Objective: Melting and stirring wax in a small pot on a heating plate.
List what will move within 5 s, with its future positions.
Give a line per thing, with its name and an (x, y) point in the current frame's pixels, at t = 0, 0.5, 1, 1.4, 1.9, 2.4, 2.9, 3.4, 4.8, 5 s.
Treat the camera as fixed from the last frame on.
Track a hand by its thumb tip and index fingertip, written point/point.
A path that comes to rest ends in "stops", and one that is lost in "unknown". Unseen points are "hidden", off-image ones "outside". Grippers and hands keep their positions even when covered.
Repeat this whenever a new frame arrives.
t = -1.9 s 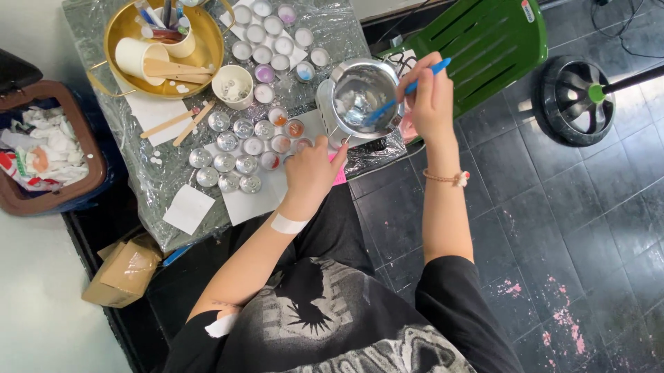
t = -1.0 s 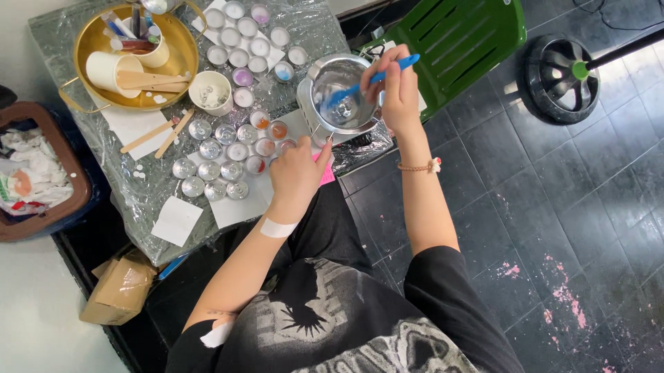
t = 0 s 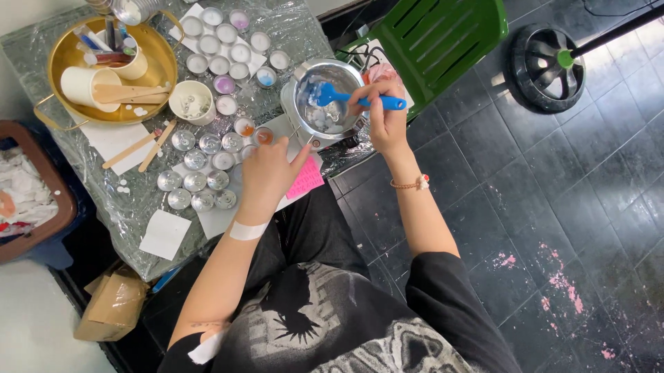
blue silicone spatula: (360, 99) (364, 90) (355, 92) (360, 85) (354, 95) (364, 64) (349, 67) (359, 56) (368, 89) (366, 96)
right hand: (375, 97)/(373, 98) (380, 86)/(376, 86) (366, 86)/(361, 87) (377, 77)/(372, 79) (369, 84)/(364, 88) (389, 39)/(383, 45) (349, 33)/(350, 36) (361, 17)/(368, 21) (371, 63)/(370, 70) (380, 58)/(379, 72)

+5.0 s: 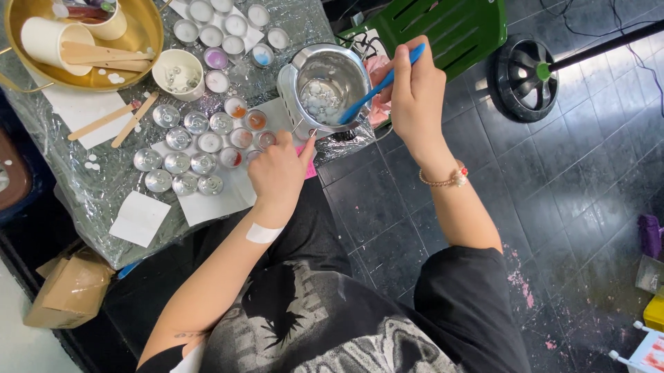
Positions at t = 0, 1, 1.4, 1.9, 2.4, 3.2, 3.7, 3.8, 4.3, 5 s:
blue silicone spatula: (381, 86) (383, 88) (376, 96) (375, 85) (362, 91) (383, 95) (385, 89) (391, 89) (376, 88) (379, 78)
left hand: (313, 140)/(283, 150) (294, 132)/(262, 137) (272, 109)/(230, 91) (269, 109)/(226, 97) (304, 133)/(272, 140) (327, 168)/(325, 166) (319, 164)/(314, 153) (318, 160)/(307, 144) (328, 166)/(328, 166) (325, 164)/(324, 164)
right hand: (402, 48)/(396, 63) (399, 64)/(390, 69) (395, 77)/(385, 83) (386, 67)/(379, 75) (387, 76)/(379, 82) (403, 76)/(393, 84) (406, 70)/(398, 76) (411, 70)/(402, 76) (389, 68)/(383, 74) (394, 53)/(386, 60)

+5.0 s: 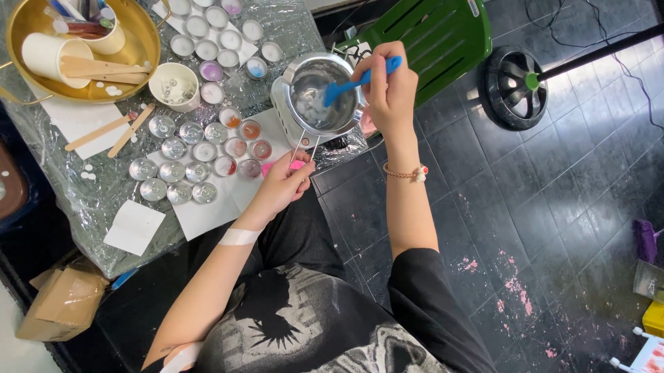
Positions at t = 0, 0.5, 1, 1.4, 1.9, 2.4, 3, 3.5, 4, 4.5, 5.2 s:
blue silicone spatula: (361, 80) (353, 90) (341, 95) (339, 99) (333, 106) (327, 113) (334, 111) (332, 103) (330, 104) (339, 117) (347, 75)
small steel melting pot with wire handle: (323, 94) (320, 93) (317, 92) (316, 91) (312, 89) (314, 90) (315, 89) (313, 86) (311, 88) stops
left hand: (312, 166)/(311, 166) (290, 147)/(273, 135) (304, 157)/(284, 161) (320, 167)/(316, 165) (324, 163)/(323, 163) (321, 161)/(319, 161) (321, 161)/(319, 160) (323, 161)/(322, 160) (323, 160)/(323, 161) (322, 161)/(322, 161) (315, 162)/(316, 160)
right hand: (375, 55)/(367, 63) (371, 98)/(368, 92) (364, 100)/(361, 103) (351, 106)/(351, 104) (334, 138)/(338, 132) (326, 150)/(327, 141) (338, 147)/(339, 141) (341, 127)/(345, 124) (335, 129)/(341, 125) (339, 147)/(345, 140) (351, 90)/(354, 79)

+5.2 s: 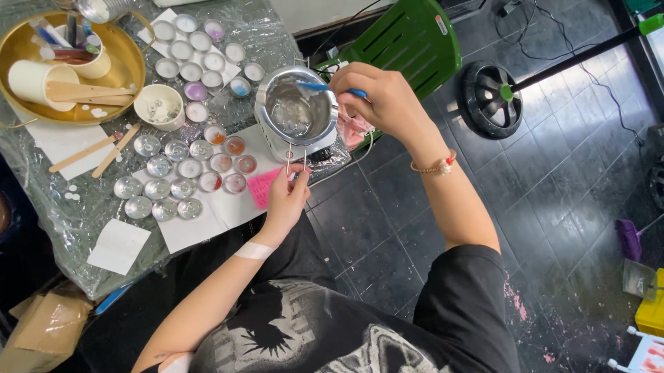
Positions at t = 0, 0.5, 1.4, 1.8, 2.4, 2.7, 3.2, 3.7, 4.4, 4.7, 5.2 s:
blue silicone spatula: (331, 89) (332, 72) (381, 98) (394, 104) (376, 86) (366, 91) (375, 91) (376, 94) (382, 85) (383, 83) (351, 118)
left hand: (307, 174)/(307, 173) (292, 155)/(284, 159) (280, 140)/(257, 148) (281, 141)/(257, 149) (282, 145)/(260, 154) (283, 146)/(260, 155) (283, 145)/(259, 157) (283, 147)/(258, 161) stops
right hand: (336, 102)/(337, 93) (334, 55)/(337, 66) (437, 80)/(425, 89) (450, 86)/(439, 95) (437, 72)/(414, 83) (414, 68)/(400, 81) (424, 65)/(410, 79) (425, 69)/(411, 83) (434, 70)/(416, 82) (438, 58)/(421, 73) (384, 104)/(374, 114)

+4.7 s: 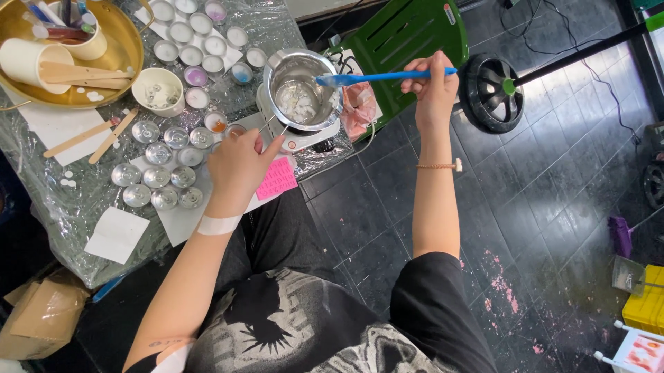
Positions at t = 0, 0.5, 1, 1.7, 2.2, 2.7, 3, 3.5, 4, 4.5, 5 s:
blue silicone spatula: (385, 77) (353, 112) (339, 114) (314, 76) (318, 73) (312, 68) (334, 80) (324, 74) (328, 68) (318, 65) (343, 66)
small steel melting pot with wire handle: (302, 90) (299, 86) (299, 91) (294, 85) (291, 81) (291, 80) (294, 82) stops
left hand: (281, 141)/(255, 155) (281, 139)/(257, 156) (282, 144)/(257, 159) (289, 148)/(273, 158) (289, 145)/(295, 152) (287, 143)/(284, 151) (286, 143)/(282, 162) stops
right hand: (442, 53)/(424, 68) (386, 99)/(377, 108) (363, 94)/(356, 108) (332, 42)/(325, 65) (332, 19)/(326, 49) (333, 28)/(322, 57) (357, 33)/(344, 58) (341, 36)/(332, 62) (339, 30)/(334, 56) (325, 16)/(324, 43) (359, 20)/(351, 47)

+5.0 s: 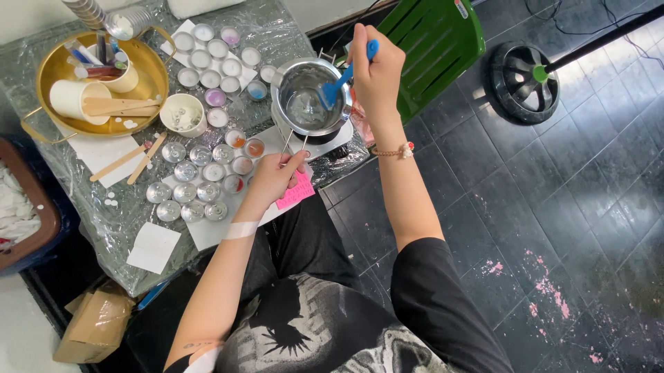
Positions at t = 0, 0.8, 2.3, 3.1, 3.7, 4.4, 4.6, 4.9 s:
blue silicone spatula: (348, 74) (338, 87) (334, 95) (345, 84) (329, 98) (339, 105) (343, 92) (337, 93)
right hand: (357, 28)/(353, 55) (344, 40)/(343, 67) (338, 56)/(336, 82) (349, 47)/(345, 75) (341, 58)/(336, 84) (349, 65)/(342, 91) (348, 62)/(344, 85) (343, 67)/(339, 89)

